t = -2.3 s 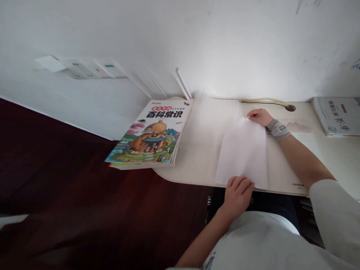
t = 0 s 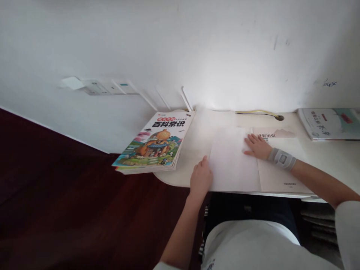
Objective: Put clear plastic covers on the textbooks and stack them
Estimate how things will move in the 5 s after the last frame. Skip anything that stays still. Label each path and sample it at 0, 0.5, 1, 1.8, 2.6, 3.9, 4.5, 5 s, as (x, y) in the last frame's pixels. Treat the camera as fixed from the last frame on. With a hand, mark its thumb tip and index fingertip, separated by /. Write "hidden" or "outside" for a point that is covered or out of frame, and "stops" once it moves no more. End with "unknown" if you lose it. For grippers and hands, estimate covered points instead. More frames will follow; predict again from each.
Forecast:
pink history textbook in clear cover: (256, 160) (279, 159) (284, 159) (272, 158) (275, 150) (273, 166) stops
left hand: (207, 169)/(208, 159) (258, 130)/(262, 138) (304, 157)/(304, 153) (261, 179)/(254, 170) (258, 124)/(256, 126) (270, 173)/(262, 156) (250, 169)/(244, 155) (273, 155)/(271, 143)

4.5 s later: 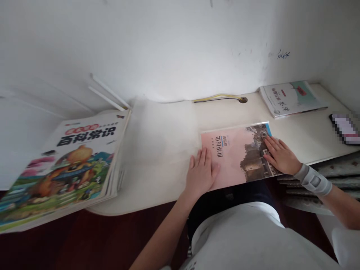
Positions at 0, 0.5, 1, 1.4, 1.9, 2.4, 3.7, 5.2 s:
left hand: (218, 165)/(210, 151) (241, 143)/(237, 131) (219, 139)/(206, 132) (204, 136)/(202, 135) (206, 133)/(205, 132) (211, 131)/(206, 139) (230, 131)/(231, 133) (209, 139)/(215, 143)
right hand: (264, 156)/(263, 141) (227, 145)/(229, 130) (256, 133)/(262, 123) (265, 120)/(266, 122) (268, 121)/(268, 122) (262, 119)/(264, 123) (236, 132)/(234, 132) (265, 123)/(263, 124)

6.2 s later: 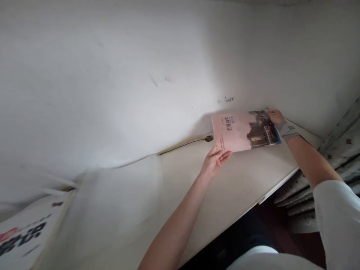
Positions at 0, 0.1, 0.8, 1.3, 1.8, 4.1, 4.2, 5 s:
colorful cartoon encyclopedia book: (25, 236) (25, 236) (25, 236) (25, 236) (25, 236) hidden (93, 203) (157, 218)
clear plastic cover sheet: (110, 218) (110, 218) (110, 218) (110, 218) (112, 222) (193, 196) (198, 192) (197, 189)
left hand: (224, 152)/(223, 150) (229, 149)/(227, 148) (238, 143)/(238, 144) (201, 171)/(197, 162) (144, 223)/(148, 224) unknown
right hand: (265, 112)/(265, 113) (263, 113)/(266, 110) (263, 134)/(264, 132) (244, 148)/(241, 144) (209, 198)/(203, 197) (225, 204)/(223, 191) stops

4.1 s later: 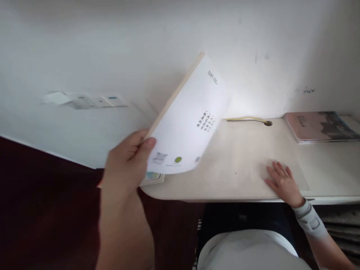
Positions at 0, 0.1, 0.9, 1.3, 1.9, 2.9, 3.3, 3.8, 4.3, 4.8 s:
colorful cartoon encyclopedia book: hidden (215, 125) (225, 157) (223, 156) (223, 157) (236, 155) (238, 154) (240, 154) (242, 155) (244, 157)
clear plastic cover sheet: (247, 157) (253, 156) (252, 153) (250, 153) (245, 155) (242, 153) (246, 151) (247, 151) stops
right hand: (268, 179)/(268, 168) (268, 178)/(268, 168) (268, 179)/(268, 168) (268, 179)/(268, 168) (269, 180)/(269, 168) (276, 178)/(281, 166) (283, 177)/(281, 166) (288, 178)/(282, 164) stops

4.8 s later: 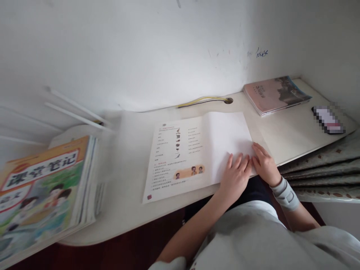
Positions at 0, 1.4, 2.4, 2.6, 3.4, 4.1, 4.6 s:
colorful cartoon encyclopedia book: (204, 152) (197, 155) (203, 153) (202, 152) (206, 152) (207, 152) (208, 151)
left hand: (246, 170)/(251, 161) (237, 166)/(240, 156) (249, 170)/(253, 161) (241, 172)/(246, 161) (229, 169)/(237, 160) (221, 170)/(231, 160) (232, 176)/(232, 156)
right hand: (254, 156)/(250, 145) (254, 155)/(253, 159) (256, 154)/(254, 145) (255, 155)/(254, 146) (255, 155)/(253, 146) (256, 146)/(256, 138) (251, 151)/(252, 138)

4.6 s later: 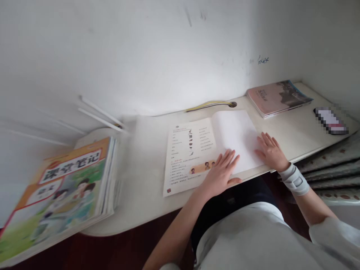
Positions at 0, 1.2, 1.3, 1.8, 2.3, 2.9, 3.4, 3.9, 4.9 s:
colorful cartoon encyclopedia book: (214, 150) (216, 150) (217, 149) (217, 149) (218, 149) (220, 149) (220, 148) (221, 141) (245, 139)
clear plastic cover sheet: (206, 149) (206, 148) (206, 148) (207, 149) (207, 149) (207, 149) (207, 149) (207, 149) (197, 148)
left hand: (236, 174)/(236, 155) (170, 162)/(159, 152) (172, 163)/(160, 151) (176, 162)/(165, 150) (179, 163)/(167, 149) (172, 157)/(162, 149) (173, 147)/(176, 151) (205, 113)/(207, 116) (222, 149)/(218, 140)
right hand: (255, 151)/(256, 138) (237, 171)/(234, 155) (236, 157)/(235, 141) (219, 141)/(218, 130) (221, 148)/(221, 134) (244, 151)/(241, 140) (229, 166)/(226, 152) (236, 151)/(231, 142) (219, 144)/(216, 135)

